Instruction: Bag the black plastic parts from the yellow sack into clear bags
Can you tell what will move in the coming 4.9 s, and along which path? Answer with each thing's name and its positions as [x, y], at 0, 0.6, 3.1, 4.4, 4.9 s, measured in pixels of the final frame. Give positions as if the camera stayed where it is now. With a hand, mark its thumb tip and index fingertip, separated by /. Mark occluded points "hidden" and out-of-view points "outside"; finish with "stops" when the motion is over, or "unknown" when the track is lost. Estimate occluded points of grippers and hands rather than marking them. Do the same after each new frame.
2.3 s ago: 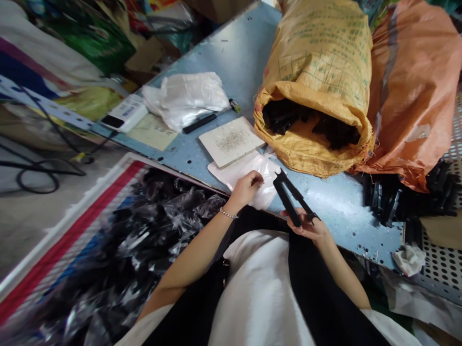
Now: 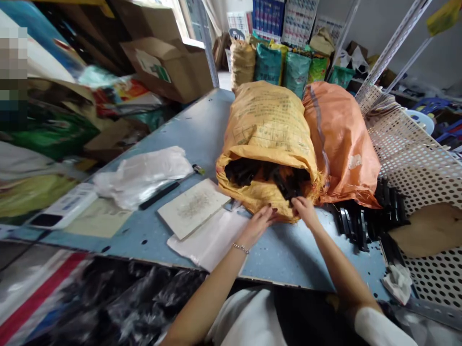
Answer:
black plastic part: [284, 186] [282, 229] [291, 258] stops
black plastic part: hidden hidden [265, 234] hidden [281, 255]
black plastic part: hidden hidden hidden [261, 230] [270, 249]
left hand: [273, 210]/[276, 207] [279, 219]/[285, 225] [267, 226]/[266, 219] [265, 212]/[269, 215] [269, 237]/[263, 222]
right hand: [291, 199]/[291, 208] [285, 208]/[288, 208] [269, 238]/[275, 240] [266, 254]/[271, 245] [272, 181]/[266, 172]

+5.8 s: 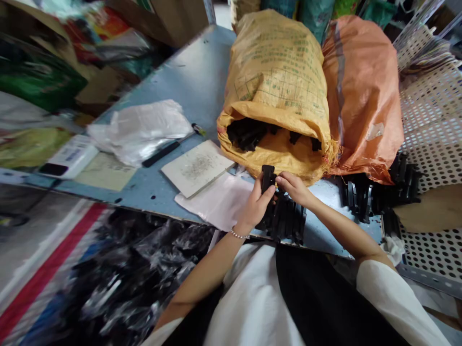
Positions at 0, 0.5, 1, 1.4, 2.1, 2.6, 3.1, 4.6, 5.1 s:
black plastic part: [267, 192] [257, 204] [268, 210] [268, 210] [268, 210] [268, 210] [268, 210] [281, 214] [281, 213]
black plastic part: [295, 137] [295, 137] [284, 147] [275, 191] [255, 196] [264, 228] [272, 211] hidden hidden
clear plastic bag: hidden hidden hidden hidden hidden [234, 206] [237, 205] [161, 288] hidden
left hand: [273, 186]/[269, 175] [258, 193]/[257, 186] [261, 188]/[261, 179] [274, 186]/[279, 184] [254, 195]/[256, 189] [270, 209]/[277, 225] [241, 208]/[240, 211] [154, 299]/[153, 305] [242, 208]/[242, 211]
right hand: [279, 176]/[279, 187] [276, 168]/[275, 172] [288, 154]/[285, 146] [289, 182]/[290, 175] [271, 221]/[272, 224] [303, 215]/[294, 202] [282, 217]/[276, 220] [283, 220]/[288, 215] [288, 225]/[291, 208]

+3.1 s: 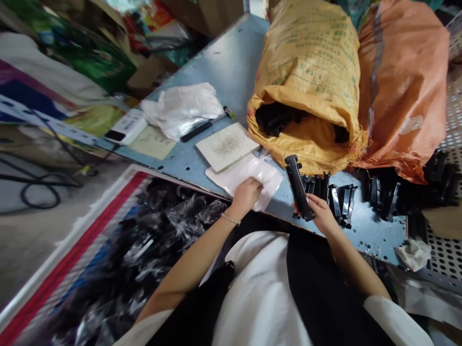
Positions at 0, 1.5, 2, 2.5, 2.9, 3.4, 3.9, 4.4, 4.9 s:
black plastic part: [322, 187] [322, 187] [322, 187] [322, 187] [322, 187] [324, 200] [311, 182] [280, 197] [266, 202]
black plastic part: [309, 185] [303, 195] [301, 196] [270, 197] [268, 187] hidden hidden hidden hidden
clear plastic bag: [261, 183] [190, 246] hidden hidden hidden hidden hidden hidden hidden
clear plastic bag: hidden [254, 182] [259, 182] [260, 180] [269, 186] [123, 221] hidden hidden hidden
left hand: [263, 187]/[262, 190] [184, 254]/[183, 259] [264, 188]/[264, 191] [251, 181]/[259, 178] [272, 218]/[283, 202] [164, 218]/[162, 221] [265, 189]/[263, 192] [255, 183]/[253, 182] [245, 182]/[253, 169]
right hand: [304, 198]/[297, 201] [303, 203]/[307, 200] [305, 210]/[310, 195] [281, 209]/[279, 210] [276, 203]/[272, 204] [331, 188]/[322, 178] [331, 183]/[326, 180] [297, 210]/[290, 218] [282, 208]/[279, 215]

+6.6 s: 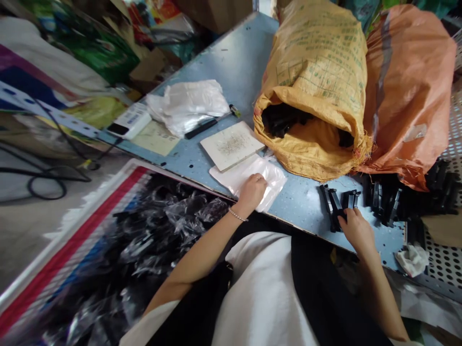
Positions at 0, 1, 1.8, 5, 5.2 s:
black plastic part: [332, 207] [285, 187] hidden hidden hidden
clear plastic bag: hidden [281, 182] [172, 214] hidden hidden
right hand: [339, 215]/[342, 213] [284, 200]/[281, 205] [329, 205]/[325, 199] [295, 189]/[293, 187] [303, 179]/[299, 178]

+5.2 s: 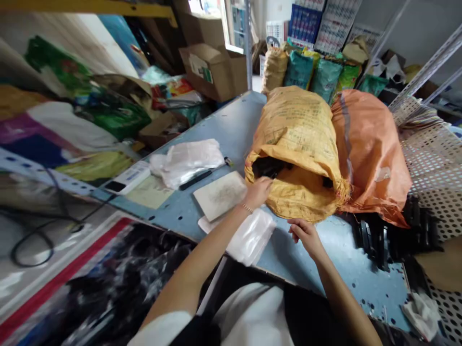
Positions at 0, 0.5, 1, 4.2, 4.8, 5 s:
black plastic part: hidden [288, 181] [304, 241] [307, 254] stops
left hand: [270, 187]/[273, 182] [290, 187]/[282, 177] [309, 227]/[306, 234] unknown
right hand: [290, 226]/[287, 224] [304, 235]/[300, 232] [309, 225]/[307, 220] [289, 260]/[290, 259] [290, 249]/[288, 262] [288, 258]/[288, 257]

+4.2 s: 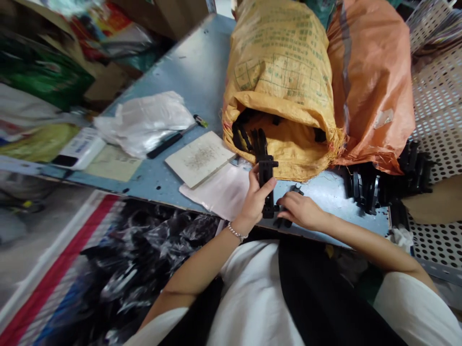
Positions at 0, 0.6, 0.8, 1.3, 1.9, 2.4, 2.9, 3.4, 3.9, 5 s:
black plastic part: hidden [263, 185] [263, 187] [281, 203] [283, 210] stops
black plastic part: [260, 142] [260, 142] [260, 142] [259, 144] [265, 180] [265, 187] [272, 197] [294, 206] stops
black plastic part: hidden hidden hidden hidden hidden hidden [319, 133] [286, 180] [271, 191] [275, 200]
right hand: [275, 213]/[277, 213] [275, 204]/[276, 215] [273, 212]/[275, 211] [263, 151]/[270, 151] [278, 172]/[281, 165] [265, 212]/[271, 209] [314, 132]/[311, 129] [295, 189]/[285, 180] [282, 168]/[283, 174] [305, 131]/[306, 130]

